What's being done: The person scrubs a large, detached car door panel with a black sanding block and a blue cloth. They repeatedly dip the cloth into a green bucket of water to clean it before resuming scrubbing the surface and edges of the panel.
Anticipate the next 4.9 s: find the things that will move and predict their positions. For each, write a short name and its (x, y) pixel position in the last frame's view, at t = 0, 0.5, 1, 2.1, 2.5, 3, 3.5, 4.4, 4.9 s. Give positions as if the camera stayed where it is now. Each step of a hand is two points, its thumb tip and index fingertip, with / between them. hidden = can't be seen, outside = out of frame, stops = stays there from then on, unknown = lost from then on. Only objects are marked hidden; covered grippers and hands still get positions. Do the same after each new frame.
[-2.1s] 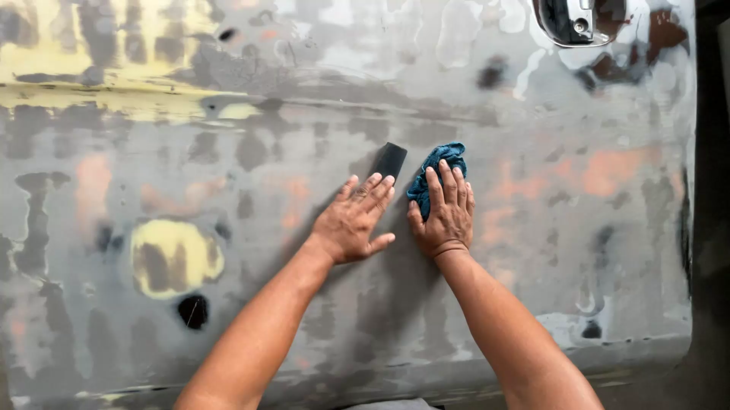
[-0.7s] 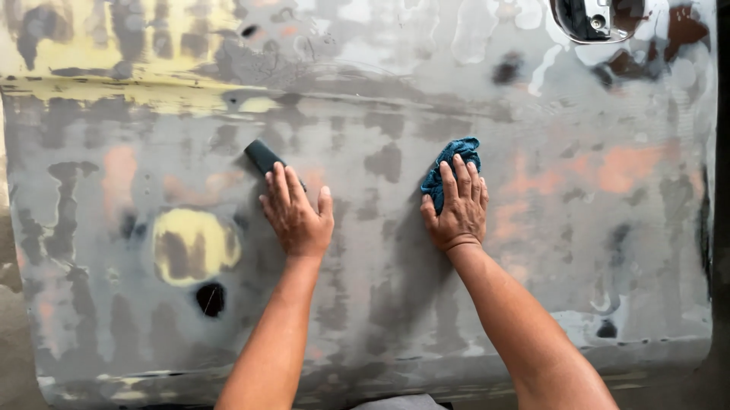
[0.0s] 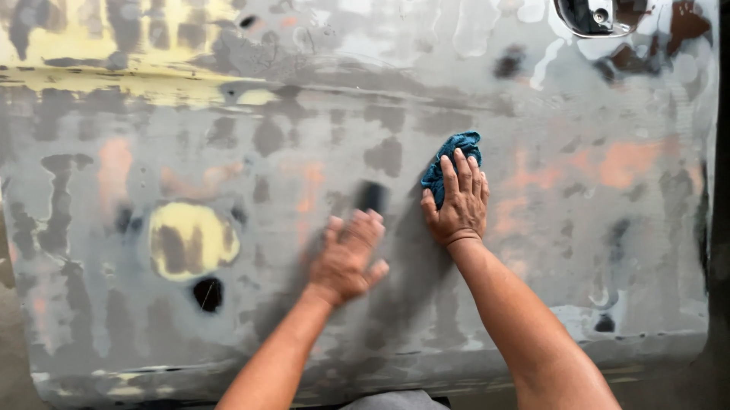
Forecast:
black sanding block: (370, 203) (273, 215) (283, 281) (465, 282) (457, 273) (540, 199) (465, 201) (488, 158) (596, 173)
blue cloth: (452, 166) (452, 162) (346, 267) (483, 310) (399, 281) (407, 270) (369, 233) (368, 229) (403, 245)
left hand: (384, 266)/(375, 222) (322, 257)/(294, 225) (327, 327)/(298, 294) (491, 317)/(463, 274) (405, 289)/(370, 266) (437, 288)/(407, 259) (397, 248)/(377, 220) (401, 242)/(377, 213) (439, 267)/(417, 237)
right hand: (427, 192)/(444, 156) (428, 190)/(447, 154) (342, 301)/(341, 262) (495, 293)/(482, 276) (449, 291)/(454, 260) (533, 225)/(529, 206) (488, 227)/(471, 208) (499, 185)/(489, 165) (585, 198)/(590, 176)

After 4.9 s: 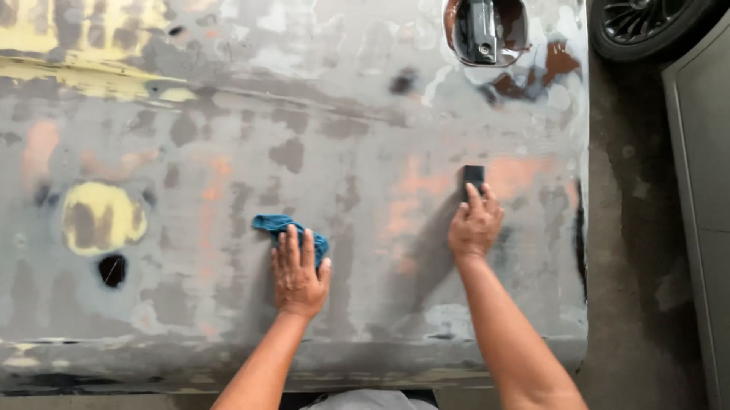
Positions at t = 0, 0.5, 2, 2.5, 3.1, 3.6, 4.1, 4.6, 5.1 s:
black sanding block: (473, 183) (503, 191) (516, 185) (497, 175) (392, 168) (356, 183) (368, 182) (379, 235) (369, 274)
blue cloth: (293, 236) (318, 239) (462, 182) (323, 157) (318, 151) (311, 141) (311, 141) (311, 143) (322, 158)
left hand: (327, 260)/(306, 230) (342, 270)/(332, 240) (455, 217)/(468, 192) (352, 184)/(339, 157) (345, 172)/(330, 145) (337, 159)/(320, 135) (336, 160)/(320, 136) (337, 162)/(320, 136) (350, 185)/(337, 157)
right hand: (465, 205)/(469, 186) (484, 207)/(487, 188) (503, 205)/(511, 188) (484, 195)/(491, 179) (402, 199)/(394, 175) (377, 209)/(361, 192) (394, 204)/(375, 189) (410, 251)/(396, 234) (396, 297)/(378, 275)

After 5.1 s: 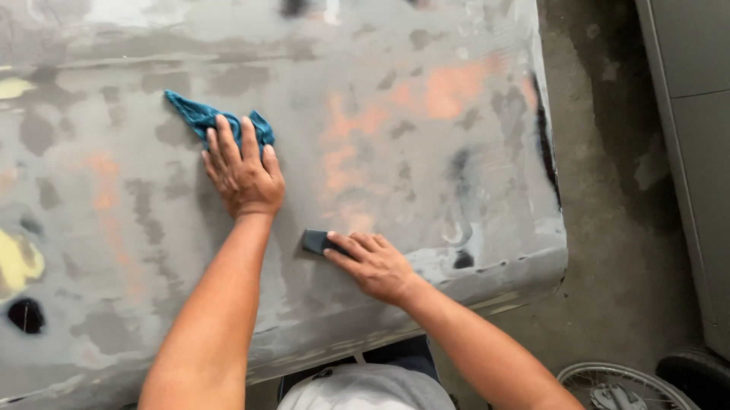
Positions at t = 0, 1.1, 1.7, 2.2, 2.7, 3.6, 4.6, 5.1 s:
black sanding block: (322, 243) (386, 242) (345, 257) (322, 240) (320, 163) (373, 71) (339, 170) (312, 130)
blue cloth: (224, 124) (244, 236) (263, 180) (253, 116) stops
left hand: (270, 149)/(243, 119) (284, 244)/(253, 227) (303, 194)/(278, 165) (295, 130)/(268, 99) (291, 135)/(264, 104) (288, 139)/(263, 108) (291, 134)/(267, 103) (289, 133)/(262, 103)
right hand: (358, 259)/(332, 242) (411, 271)/(392, 248) (384, 263)/(360, 249) (362, 243)/(339, 228) (349, 189)/(326, 171) (380, 110)/(374, 87) (387, 162)/(366, 140) (356, 132)/(334, 116)

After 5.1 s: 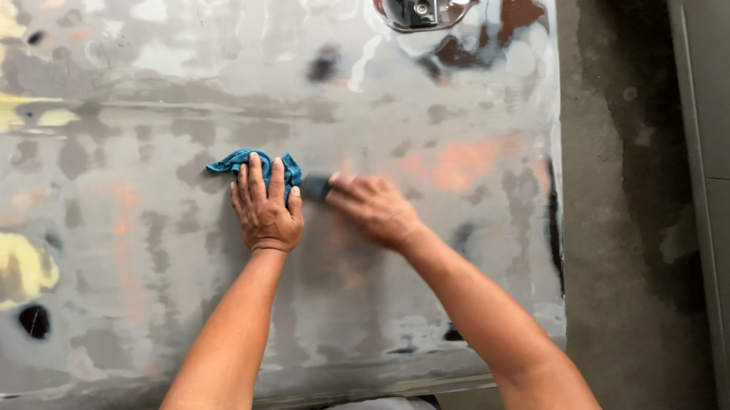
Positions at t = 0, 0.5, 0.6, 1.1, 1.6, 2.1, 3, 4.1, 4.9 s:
black sanding block: (319, 188) (406, 107) (351, 131) (306, 185) (367, 153) (486, 168) (315, 266) (355, 98) (384, 229)
blue cloth: (260, 170) (259, 168) (253, 167) (253, 170) (258, 171) (328, 119) (243, 220) stops
left hand: (296, 188)/(276, 158) (293, 188)/(273, 157) (293, 188)/(274, 158) (295, 190)/(276, 158) (294, 191)/(277, 160) (362, 153)/(350, 115) (283, 246)/(264, 218) stops
right hand: (362, 195)/(343, 177) (388, 142)/(381, 116) (372, 164)/(358, 138) (330, 215)/(310, 197) (394, 180)/(379, 159) (482, 196)/(483, 172) (350, 284)/(327, 273) (356, 129)/(349, 108) (419, 252)/(394, 236)

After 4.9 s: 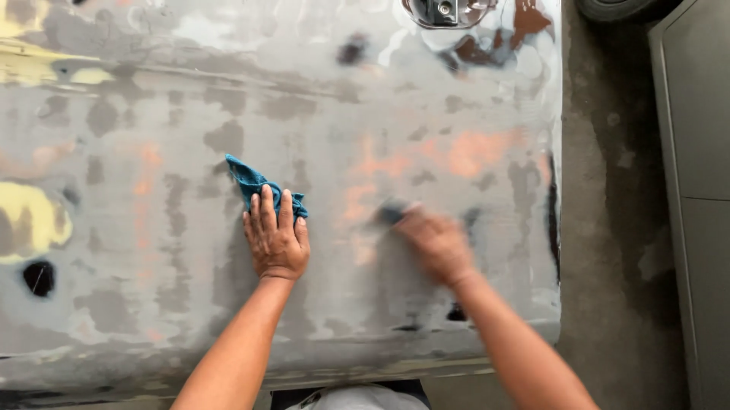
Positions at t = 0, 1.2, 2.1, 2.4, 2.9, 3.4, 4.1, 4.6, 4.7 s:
black sanding block: (395, 215) (492, 262) (379, 315) (447, 296) (576, 300) (540, 271) (483, 246) (411, 270) (474, 234)
blue cloth: (265, 191) (305, 302) (289, 306) (303, 303) (530, 284) (401, 264) (295, 290) stops
left hand: (302, 220)/(286, 192) (316, 341)/(318, 309) (300, 343)/(285, 301) (332, 338)/(309, 296) (543, 327)/(542, 285) (415, 299)/(405, 263) (327, 317)/(303, 285) stops
right hand: (427, 239)/(404, 221) (490, 281)/(492, 266) (393, 340)/(383, 322) (454, 318)/(449, 301) (572, 316)/(580, 299) (541, 293)/(544, 274) (487, 268)/(485, 251) (435, 290)/(418, 272) (469, 259)/(462, 240)

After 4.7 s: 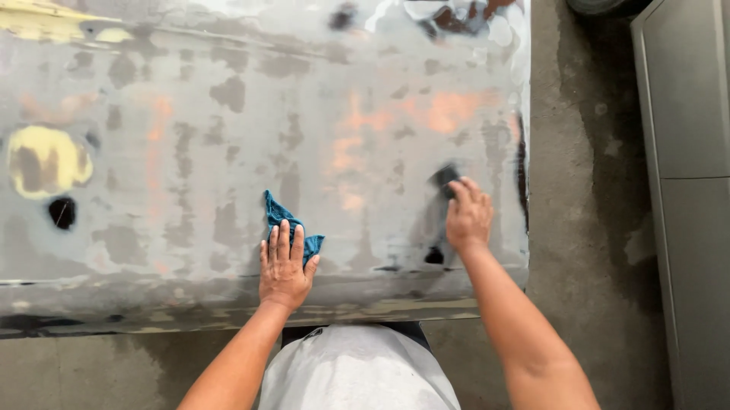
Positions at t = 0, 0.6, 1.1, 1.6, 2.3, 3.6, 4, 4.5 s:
black sanding block: (448, 182) (478, 215) (419, 242) (476, 245) (519, 234) (497, 37) (492, 84) (498, 20)
blue cloth: (291, 229) (296, 231) (302, 232) (387, 239) (434, 251) (479, 200) (476, 189) (488, 74)
left hand: (316, 258)/(298, 226) (316, 266)/(305, 231) (319, 273)/(312, 238) (406, 275)/(400, 240) (458, 269)/(432, 248) (514, 207)/(486, 197) (513, 188)/(480, 183) (525, 89)/(496, 68)
right hand: (444, 206)/(438, 187) (469, 234)/(472, 216) (428, 261)/(423, 246) (485, 267)/(482, 250) (530, 254)/(525, 238) (512, 52)/(500, 39) (519, 79)/(500, 80) (520, 32)/(501, 21)

